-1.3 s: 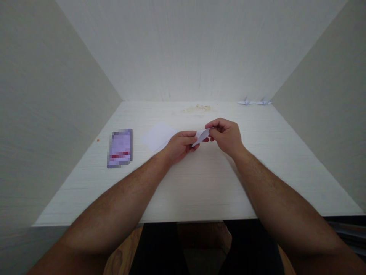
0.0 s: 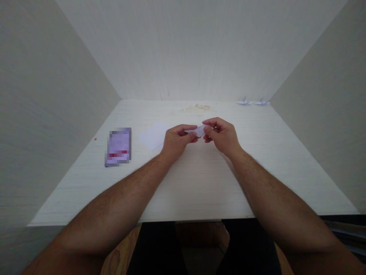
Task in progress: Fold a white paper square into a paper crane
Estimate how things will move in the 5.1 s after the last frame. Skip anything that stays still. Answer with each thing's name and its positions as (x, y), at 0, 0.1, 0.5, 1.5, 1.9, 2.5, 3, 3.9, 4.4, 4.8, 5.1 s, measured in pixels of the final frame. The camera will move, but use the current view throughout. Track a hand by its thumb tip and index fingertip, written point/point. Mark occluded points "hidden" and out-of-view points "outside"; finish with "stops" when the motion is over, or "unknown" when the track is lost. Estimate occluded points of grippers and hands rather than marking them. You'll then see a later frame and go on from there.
left hand: (200, 133)/(197, 127) (198, 132)/(196, 127) (197, 131)/(194, 129) (197, 133)/(193, 123) (198, 134)/(195, 128) (196, 132)/(191, 128) (198, 132)/(194, 129) (199, 132)/(194, 136) (198, 132)/(195, 136) stops
right hand: (203, 127)/(204, 125) (202, 129)/(202, 126) (199, 135)/(200, 127) (201, 133)/(198, 128) (203, 133)/(197, 129) (205, 131)/(198, 129) (201, 131)/(200, 132) (203, 128)/(203, 134) (205, 129)/(201, 128) (206, 128)/(202, 131) (198, 132)/(199, 132)

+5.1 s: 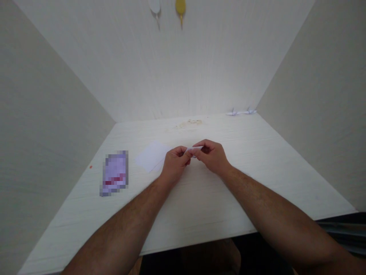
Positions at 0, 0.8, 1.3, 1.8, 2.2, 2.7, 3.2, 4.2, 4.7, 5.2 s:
right hand: (192, 150)/(194, 149) (194, 148)/(196, 152) (197, 146)/(199, 150) (197, 145)/(200, 150) (197, 145)/(200, 150) (198, 144)/(201, 150) (198, 145)/(202, 150) (193, 148)/(200, 153) (197, 144)/(201, 147) (195, 150)/(197, 145)

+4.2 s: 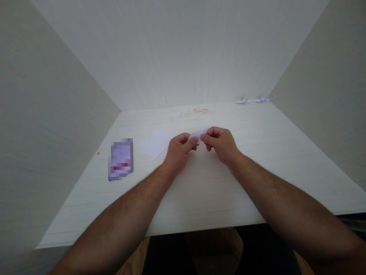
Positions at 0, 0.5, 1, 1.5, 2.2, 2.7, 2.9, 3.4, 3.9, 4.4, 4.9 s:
partly folded white paper crane: (199, 135) (199, 137) (198, 138) (198, 139) (200, 139) (200, 142) (200, 142) (201, 140) (202, 139) (199, 135) (201, 136)
right hand: (199, 135)/(206, 140) (203, 131)/(207, 134) (201, 136)/(203, 131) (202, 137)/(204, 133) (198, 136)/(202, 138) (198, 136)/(203, 140) (198, 137)/(204, 141) (200, 135)/(205, 139) (206, 130)/(209, 136) (200, 139)/(207, 144) (201, 137)/(207, 140)

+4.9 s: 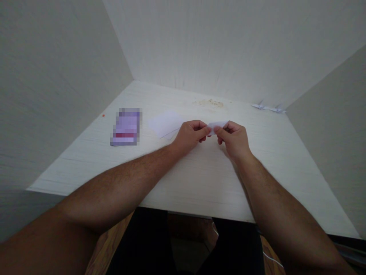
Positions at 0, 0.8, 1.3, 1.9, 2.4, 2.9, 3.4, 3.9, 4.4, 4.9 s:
left hand: (212, 128)/(207, 134) (209, 130)/(205, 122) (209, 130)/(207, 119) (213, 135)/(211, 125) (210, 133)/(209, 128) (209, 132)/(207, 130) (209, 127)/(206, 127) (212, 127)/(207, 129) stops
right hand: (213, 128)/(218, 133) (218, 125)/(220, 119) (214, 129)/(223, 120) (211, 133)/(217, 128) (210, 132)/(215, 130) (213, 133)/(215, 131) (213, 133)/(214, 133) (212, 130)/(217, 127) (211, 129)/(214, 130) (211, 130)/(213, 131)

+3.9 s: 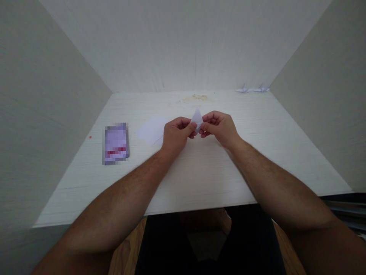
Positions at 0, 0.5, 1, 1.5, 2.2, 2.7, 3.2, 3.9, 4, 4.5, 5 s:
left hand: (198, 123)/(195, 126) (199, 127)/(195, 126) (198, 128)/(195, 128) (199, 128)/(195, 132) (198, 127)/(193, 129) (196, 127)/(193, 129) (198, 128)/(195, 132) (198, 131)/(198, 131) (197, 131)/(198, 132) (198, 130)/(198, 133) (198, 133)/(197, 135)
right hand: (198, 126)/(203, 122) (198, 125)/(201, 125) (198, 126)/(201, 127) (197, 128)/(201, 130) (198, 125)/(203, 127) (200, 127)/(204, 128) (199, 127)/(203, 131) (203, 123)/(204, 126) (202, 124)/(203, 123) (202, 124)/(204, 124) (205, 123)/(207, 124)

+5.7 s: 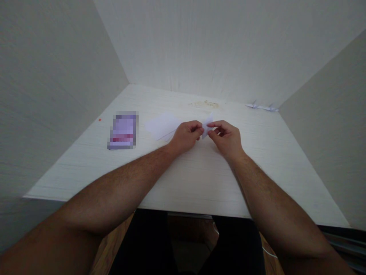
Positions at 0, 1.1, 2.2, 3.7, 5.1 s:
left hand: (203, 130)/(201, 136) (205, 132)/(208, 135) (204, 133)/(205, 131) (205, 130)/(204, 125) (210, 136)/(208, 122)
right hand: (209, 131)/(208, 127) (210, 134)/(204, 133) (211, 135)/(208, 133) (203, 136)/(204, 136) (206, 136)/(208, 138)

